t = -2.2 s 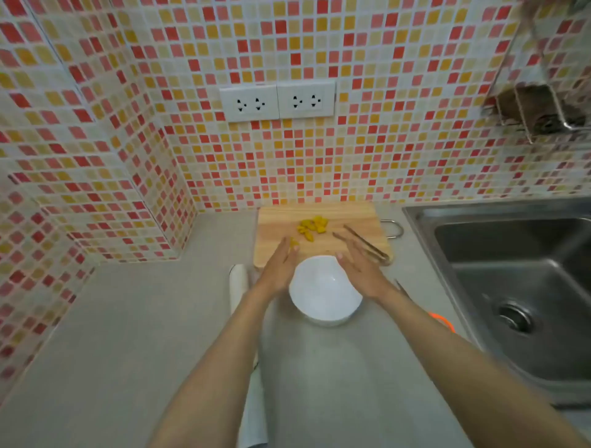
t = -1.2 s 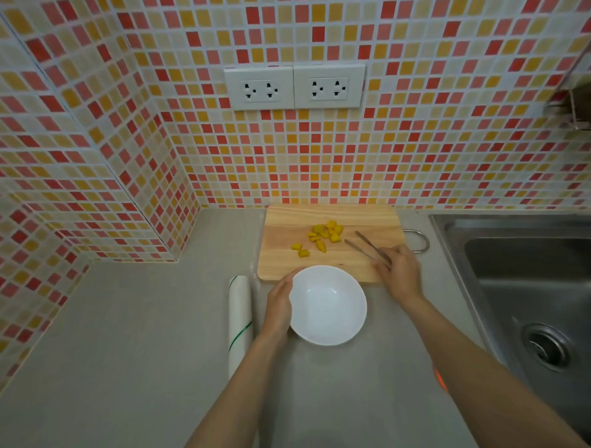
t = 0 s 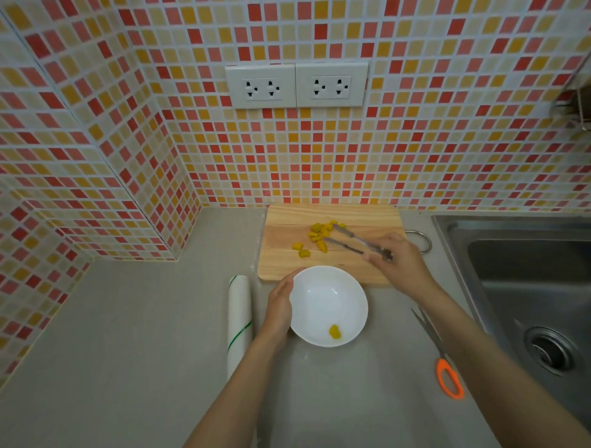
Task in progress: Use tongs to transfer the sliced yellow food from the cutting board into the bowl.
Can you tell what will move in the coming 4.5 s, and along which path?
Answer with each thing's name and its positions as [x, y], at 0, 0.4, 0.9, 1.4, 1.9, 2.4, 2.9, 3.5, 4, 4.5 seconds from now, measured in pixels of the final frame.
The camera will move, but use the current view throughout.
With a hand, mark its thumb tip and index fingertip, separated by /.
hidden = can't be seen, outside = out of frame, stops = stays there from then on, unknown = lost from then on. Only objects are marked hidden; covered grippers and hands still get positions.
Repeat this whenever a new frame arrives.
metal tongs: [360, 244] [355, 229] [356, 233] [363, 270] [333, 232] [343, 237] [367, 261] [339, 248] [360, 280] [355, 250]
yellow food piece: hidden hidden hidden hidden [315, 226] [319, 224] [343, 323] stops
yellow food piece: hidden hidden hidden hidden hidden hidden hidden [323, 245] [336, 281] [337, 310]
right hand: [364, 254]/[360, 238] [353, 235]/[354, 226] [362, 238]/[360, 230] [368, 281]/[363, 262] [335, 237]/[336, 240] [349, 243]/[345, 233] [372, 272]/[368, 257] [345, 253]/[344, 248] [367, 291]/[361, 273] [359, 259]/[358, 255]

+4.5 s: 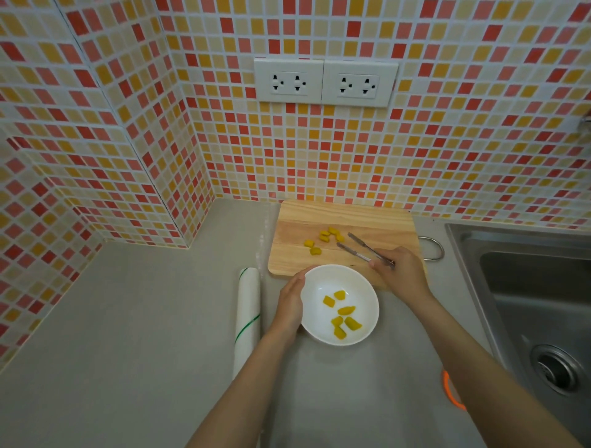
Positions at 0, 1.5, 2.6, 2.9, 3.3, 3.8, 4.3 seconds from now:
metal tongs: [368, 252] [358, 252] [347, 251] [344, 252] [364, 279] [339, 243] [338, 246]
yellow food piece: hidden hidden [320, 247] [318, 246] [328, 305] [314, 304] [314, 304]
right hand: [371, 261]/[371, 257] [362, 263]/[363, 250] [353, 260]/[352, 248] [351, 257]/[349, 250] [372, 288]/[363, 270] [342, 249]/[343, 239] [344, 252]/[342, 245]

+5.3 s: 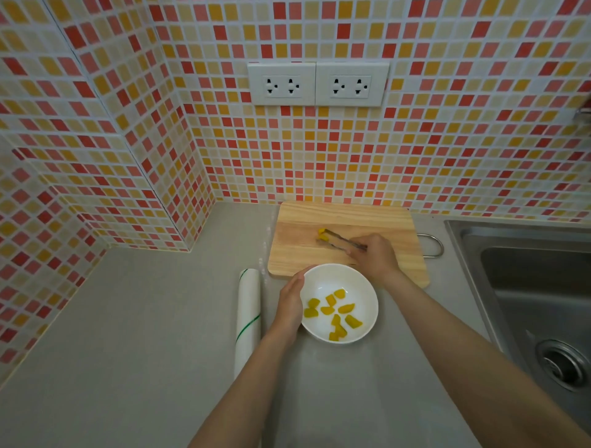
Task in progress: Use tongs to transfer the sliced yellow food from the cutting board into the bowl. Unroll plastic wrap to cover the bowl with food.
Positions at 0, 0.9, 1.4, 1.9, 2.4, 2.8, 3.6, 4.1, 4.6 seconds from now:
metal tongs: [345, 243] [354, 303] [353, 235] [343, 238] [356, 281] [368, 266] [376, 248] [381, 259] [381, 259]
roll of plastic wrap: [246, 346] [246, 346] [246, 346] [246, 346] [246, 346] [246, 346] [246, 346] [246, 346] [240, 361]
yellow food piece: [323, 236] [328, 311] stops
yellow food piece: [321, 231] [321, 231] [321, 231] [322, 229] [326, 277] [322, 308] stops
left hand: [304, 276]/[319, 269] [305, 278]/[319, 270] [304, 277]/[318, 270] [304, 278]/[320, 271] [307, 277]/[320, 270] [305, 276]/[320, 269] [301, 269]/[323, 272] [221, 295]/[219, 280] [232, 324]/[228, 298]
right hand: [348, 248]/[346, 253] [359, 309]/[351, 291] [357, 243]/[359, 245] [346, 241]/[346, 238] [367, 284]/[361, 271] [373, 273]/[369, 251] [377, 258]/[388, 248] [270, 304]/[264, 276] [247, 328]/[246, 328]

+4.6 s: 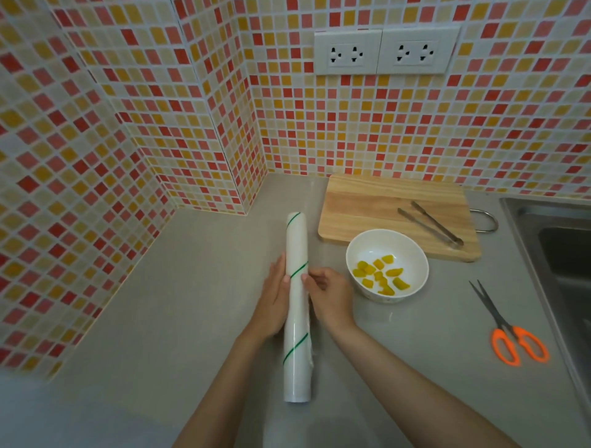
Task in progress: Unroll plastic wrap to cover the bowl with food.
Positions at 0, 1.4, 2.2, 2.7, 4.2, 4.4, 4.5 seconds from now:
roll of plastic wrap: [297, 303] [332, 276] [335, 270] [332, 255] [330, 281] stops
sheet of clear plastic wrap: hidden [359, 288] [377, 277] [385, 273] [381, 282] stops
left hand: [289, 273]/[285, 252] [351, 247]/[350, 240] [355, 231]/[349, 227] [346, 210]/[332, 191] [343, 240]/[326, 223] stops
right hand: [303, 276]/[303, 277] [369, 215]/[356, 231] [417, 222]/[405, 223] [442, 225]/[429, 229] [419, 259]/[422, 258] [439, 229]/[437, 219] [423, 217]/[412, 208]

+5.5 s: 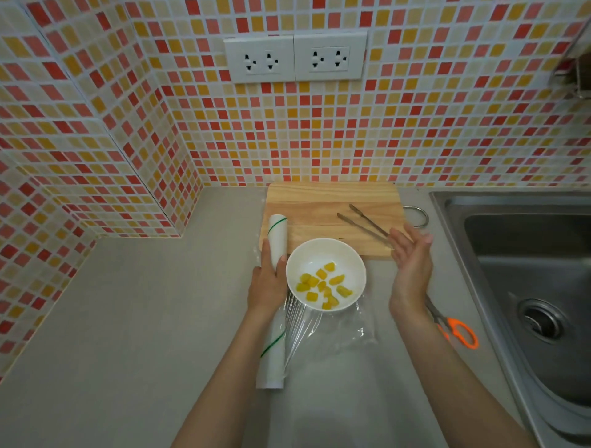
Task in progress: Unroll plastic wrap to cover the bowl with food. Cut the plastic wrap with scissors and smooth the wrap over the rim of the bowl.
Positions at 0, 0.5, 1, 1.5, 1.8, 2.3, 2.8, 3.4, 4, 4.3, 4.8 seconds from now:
roll of plastic wrap: [275, 299] [275, 300] [275, 299] [273, 300] [263, 298] [250, 298] [250, 303] stops
orange-handled scissors: [445, 322] [445, 322] [445, 322] [445, 322] [445, 322] [445, 322] [444, 328] [443, 330] outside [275, 416] [262, 408]
sheet of clear plastic wrap: [327, 291] [324, 291] [326, 290] [325, 290] [320, 290] [318, 291] [312, 290] stops
left hand: [283, 255]/[264, 238] [283, 256]/[265, 238] [284, 256]/[265, 238] [270, 261]/[261, 239] [273, 267]/[259, 263] [254, 261]/[256, 259] [253, 263]/[255, 266] [251, 265]/[254, 270] stops
right hand: [425, 237]/[400, 225] [380, 267]/[382, 251] [361, 251]/[392, 234] [337, 310]/[348, 239] [339, 309]/[344, 239] [341, 308]/[342, 240] [428, 317]/[438, 298] [444, 323]/[441, 316] [277, 439]/[291, 437] [266, 390]/[283, 397] [253, 375]/[294, 391]

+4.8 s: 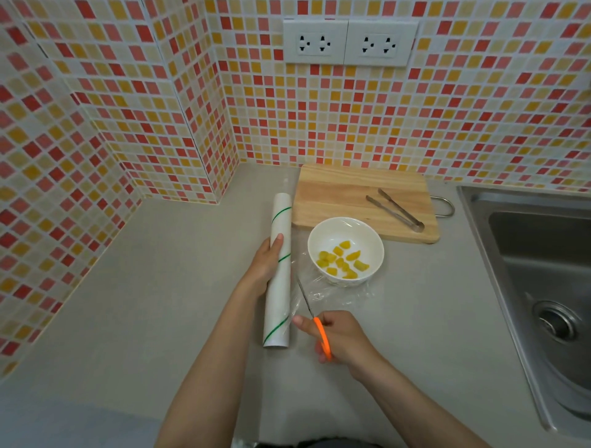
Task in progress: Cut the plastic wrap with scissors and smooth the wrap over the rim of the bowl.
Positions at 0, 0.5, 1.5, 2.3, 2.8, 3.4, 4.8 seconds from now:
roll of plastic wrap: [280, 269] [278, 270] [276, 270] [269, 269] [265, 269] [257, 273] [256, 276]
orange-handled scissors: [315, 319] [309, 301] [300, 267] [290, 241] [290, 226] [291, 209] [413, 281]
left hand: [282, 233]/[285, 242] [280, 234]/[287, 244] [277, 234]/[283, 242] [273, 231]/[283, 239] [267, 231]/[279, 243] [259, 235]/[268, 240] [268, 260]/[246, 238]
right hand: [289, 317]/[323, 336] [285, 293]/[301, 315] [278, 254]/[289, 281] [271, 227]/[282, 255] [271, 216]/[283, 239] [271, 193]/[280, 220] [418, 297]/[425, 284]

